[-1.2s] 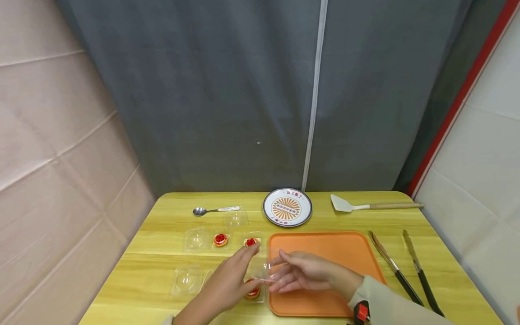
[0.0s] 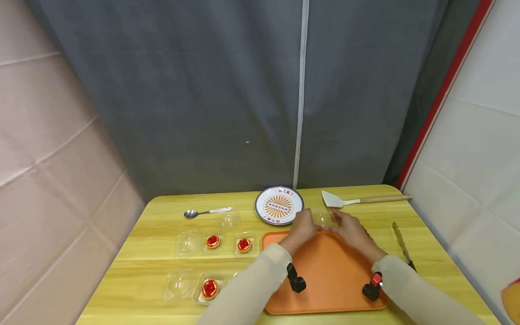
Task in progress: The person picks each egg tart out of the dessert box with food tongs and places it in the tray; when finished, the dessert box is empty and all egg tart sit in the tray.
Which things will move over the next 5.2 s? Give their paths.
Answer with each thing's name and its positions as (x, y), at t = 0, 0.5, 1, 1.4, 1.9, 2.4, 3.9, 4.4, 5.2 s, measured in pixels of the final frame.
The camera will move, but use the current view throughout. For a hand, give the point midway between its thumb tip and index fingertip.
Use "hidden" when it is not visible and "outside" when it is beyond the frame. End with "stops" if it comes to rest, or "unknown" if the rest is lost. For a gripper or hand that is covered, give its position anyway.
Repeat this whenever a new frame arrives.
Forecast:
metal food tongs with black handles: (397, 257) (397, 257) (397, 257) (397, 257) (397, 257) (397, 257) (394, 262) (396, 260) (344, 235)
left hand: (318, 226) (314, 222) (314, 219) (314, 218) (307, 221) (259, 233) (208, 244) stops
right hand: (329, 220) (327, 220) (327, 219) (331, 220) (336, 227) (367, 242) (402, 261) (403, 261) (346, 233)

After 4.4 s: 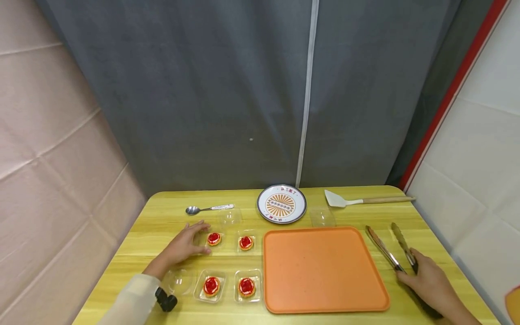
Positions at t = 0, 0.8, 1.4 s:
metal food tongs with black handles: (404, 263) (356, 237) (271, 230)
right hand: (406, 262) (350, 234) (262, 231)

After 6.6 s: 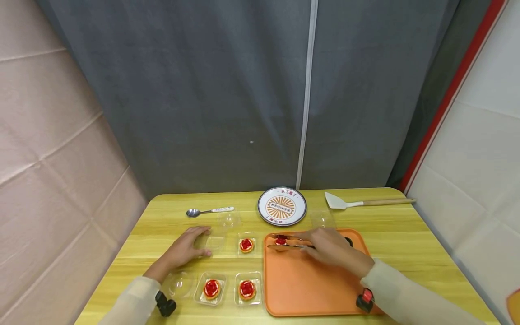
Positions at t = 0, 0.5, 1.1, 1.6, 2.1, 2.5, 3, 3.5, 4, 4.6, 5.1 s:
metal food tongs with black handles: (310, 242) (310, 244) (306, 237) (296, 236) (285, 236) (279, 235) (273, 235) (271, 234) (273, 234) (286, 232) (303, 232)
egg tart with red topping: (246, 246) (246, 246) (246, 246) (246, 246) (246, 246) (246, 246) (246, 246) (244, 240) (245, 239) (255, 235) (270, 231)
left hand: (210, 241) (210, 242) (214, 239) (238, 243) stops
right hand: (296, 244) (297, 246) (294, 240) (281, 240) (271, 242) (265, 242) (261, 245) (261, 243) (263, 242) (273, 239) (290, 237)

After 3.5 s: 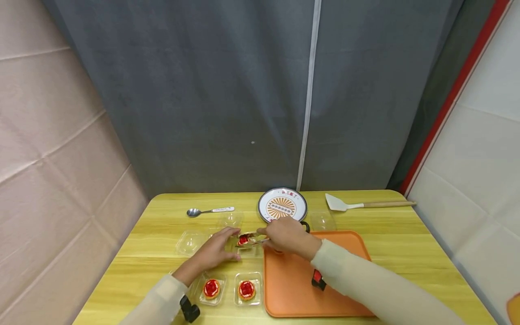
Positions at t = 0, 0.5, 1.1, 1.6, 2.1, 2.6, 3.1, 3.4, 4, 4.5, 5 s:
metal food tongs with black handles: (271, 235) (273, 234) (287, 233) (303, 233) (325, 237) (335, 242) (336, 247) (336, 247) (336, 251) stops
egg tart with red topping: (244, 240) (245, 240) (255, 236) (270, 232) (290, 234) (299, 238) (299, 243) (300, 244) (301, 249) stops
right hand: (261, 243) (263, 243) (273, 240) (290, 238) (311, 240) (320, 244) (322, 249) (321, 250) (320, 253) stops

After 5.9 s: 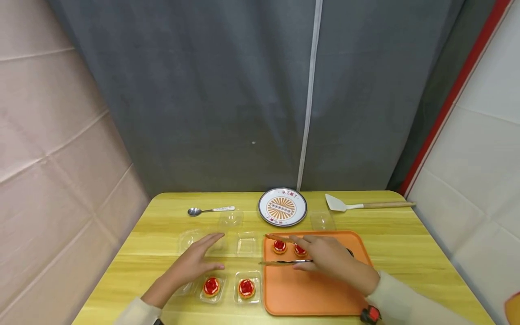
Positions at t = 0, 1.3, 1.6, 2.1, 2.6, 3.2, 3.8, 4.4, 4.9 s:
metal food tongs with black handles: (306, 252) (265, 269) (259, 271) (246, 273) (240, 274) (239, 275) (243, 273) (256, 267) (275, 264)
egg tart with red topping: (211, 286) (211, 286) (211, 286) (211, 286) (211, 286) (210, 280) (213, 278) (225, 270) (243, 263)
left hand: (223, 251) (210, 287) stops
right hand: (291, 256) (250, 274) (243, 277) (233, 282) (230, 284) (226, 285) (228, 281) (242, 274) (261, 269)

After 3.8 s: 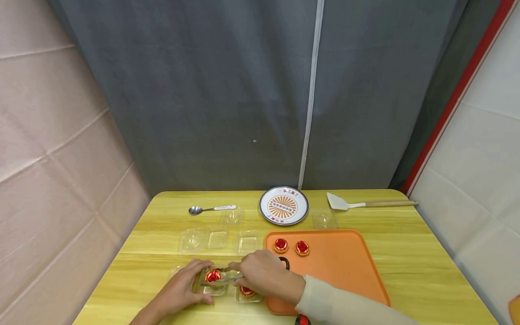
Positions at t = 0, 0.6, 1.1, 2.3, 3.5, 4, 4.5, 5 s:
metal food tongs with black handles: (244, 272) (258, 267) (277, 263) (315, 271) (317, 272) (317, 272) (311, 273) (297, 276)
egg tart with red topping: (214, 277) (226, 269) (244, 262) (280, 266) stops
right hand: (229, 281) (243, 273) (262, 268) (299, 273) (302, 274) (301, 274) (294, 275) (281, 283)

